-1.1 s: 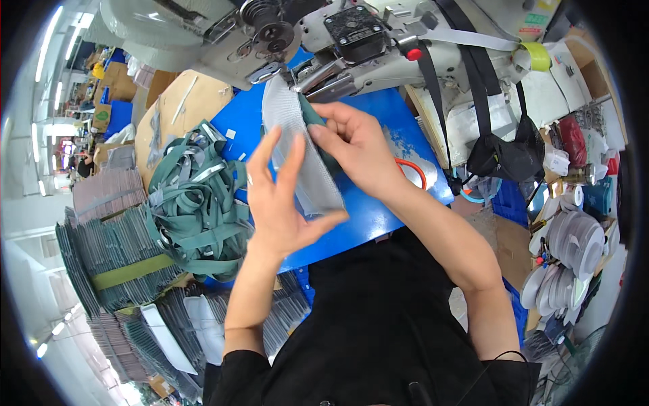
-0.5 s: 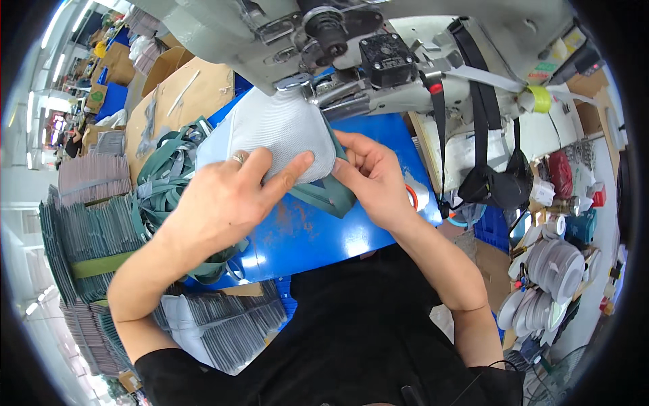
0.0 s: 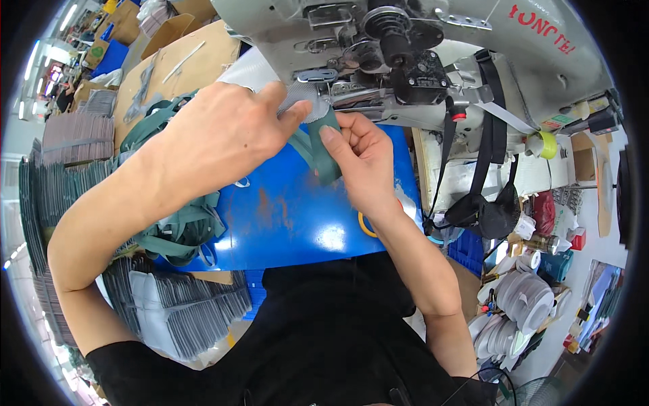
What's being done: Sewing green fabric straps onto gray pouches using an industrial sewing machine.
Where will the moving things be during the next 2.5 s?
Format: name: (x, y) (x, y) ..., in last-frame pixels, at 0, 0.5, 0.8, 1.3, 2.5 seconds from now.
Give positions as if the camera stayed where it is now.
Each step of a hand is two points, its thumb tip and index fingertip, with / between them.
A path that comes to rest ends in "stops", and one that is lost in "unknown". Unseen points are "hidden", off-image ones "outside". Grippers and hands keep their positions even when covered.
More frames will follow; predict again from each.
gray mesh pouch panel: (262, 79) (266, 116) (316, 212) (296, 188) (274, 90)
green fabric strap: (320, 154) (327, 173) (328, 122) (340, 197) (312, 172)
left hand: (259, 132)/(305, 105) (304, 145)/(306, 114) (319, 139)/(320, 112) (283, 266)/(321, 242) (250, 127)/(304, 104)
right hand: (323, 132)/(317, 122) (324, 132)/(321, 119) (320, 136)/(319, 117) (337, 214)/(334, 182) (322, 133)/(317, 120)

